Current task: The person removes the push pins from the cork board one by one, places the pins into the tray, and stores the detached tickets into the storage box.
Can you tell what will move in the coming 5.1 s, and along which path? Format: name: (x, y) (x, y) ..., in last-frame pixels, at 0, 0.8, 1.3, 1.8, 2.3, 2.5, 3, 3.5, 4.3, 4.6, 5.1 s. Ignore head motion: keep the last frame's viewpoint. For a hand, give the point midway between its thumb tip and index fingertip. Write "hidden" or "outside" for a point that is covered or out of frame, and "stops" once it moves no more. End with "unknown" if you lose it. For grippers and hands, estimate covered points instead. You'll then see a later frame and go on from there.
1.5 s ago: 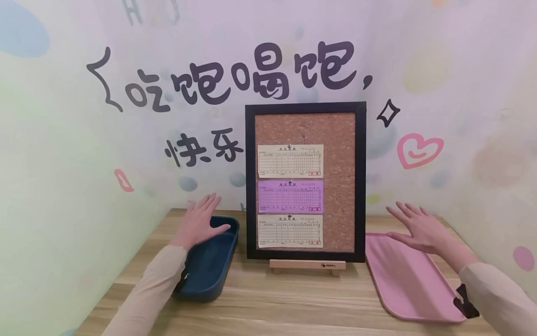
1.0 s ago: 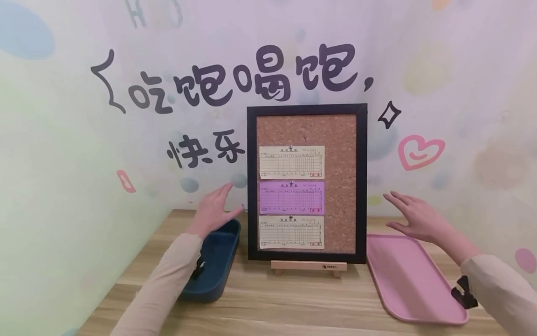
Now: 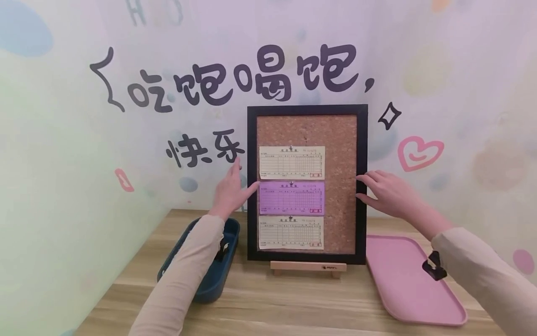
right hand: (353, 186) (331, 167) (319, 158) (307, 154) (297, 154) (295, 153) (293, 150) stops

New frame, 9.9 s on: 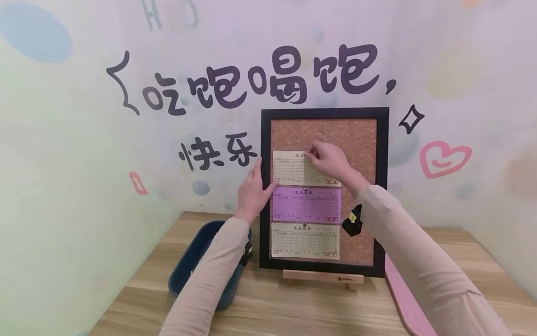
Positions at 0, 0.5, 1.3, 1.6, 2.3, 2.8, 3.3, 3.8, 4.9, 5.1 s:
pale yellow paper ticket: (306, 168) (306, 168) (306, 168) (306, 168) (307, 169) (307, 171) (307, 170) (305, 170) (283, 170) (278, 176)
small metal push pin: (307, 153) (311, 165) (318, 172) (318, 173) (318, 173) (317, 174) (317, 174) (318, 177) (348, 194) (353, 201)
left hand: (268, 169) (268, 169) (270, 160) (277, 156) (280, 161) (279, 164) (275, 159) (274, 158) (247, 165) (242, 171)
right hand: (307, 156) (312, 167) (320, 175) (319, 175) (319, 175) (318, 175) (318, 176) (319, 180) (347, 198) (354, 204)

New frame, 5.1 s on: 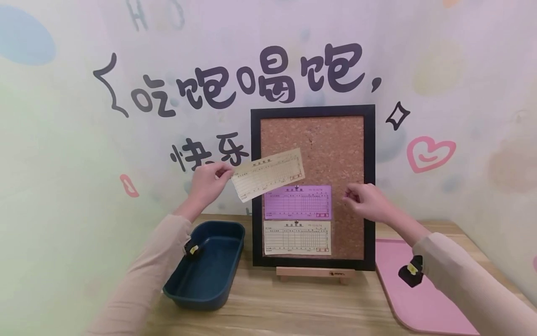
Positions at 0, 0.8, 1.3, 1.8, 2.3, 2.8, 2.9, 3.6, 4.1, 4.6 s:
pale yellow paper ticket: (268, 175) (246, 202) (231, 216) (220, 231) (213, 242) (208, 243) (209, 246) (215, 257) (215, 264) (217, 267)
small metal push pin: (342, 197) (364, 228) (380, 244) (392, 259) (397, 269) (393, 272) (393, 273) (399, 284) stops
left hand: (232, 171) (211, 201) (195, 220) (184, 239) (182, 252) (181, 257) (183, 260) (191, 265) (192, 269) (196, 273)
right hand: (343, 201) (364, 230) (380, 248) (391, 261) (397, 271) (392, 274) (392, 275) (399, 284) stops

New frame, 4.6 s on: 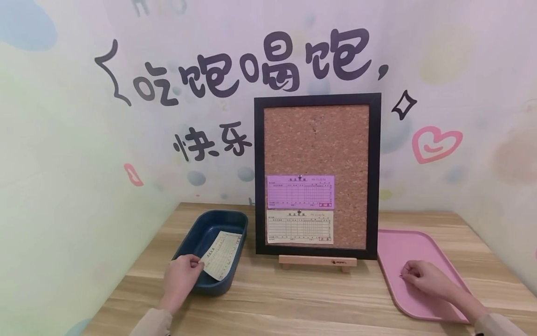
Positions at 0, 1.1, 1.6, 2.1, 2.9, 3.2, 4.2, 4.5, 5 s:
pale yellow paper ticket: (221, 256) (219, 256) (223, 236) stops
left hand: (200, 262) (199, 262) (199, 258) (212, 239) (256, 195) (261, 192) stops
right hand: (400, 276) (399, 276) (403, 273) (399, 245) (365, 210) (350, 203) (312, 185) (308, 181) (302, 177)

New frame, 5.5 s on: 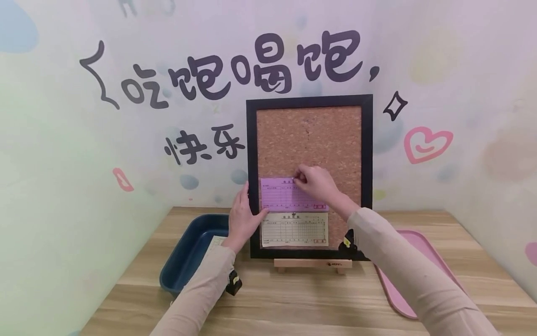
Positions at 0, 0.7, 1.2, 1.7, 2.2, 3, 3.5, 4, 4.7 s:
small metal push pin: (294, 179) (294, 179) (295, 179) (294, 180) (295, 180) (295, 179) (295, 179) (296, 181) (308, 187)
right hand: (294, 179) (295, 180) (294, 180) (294, 180) (295, 181) (294, 179) (294, 180) (296, 183) (307, 188)

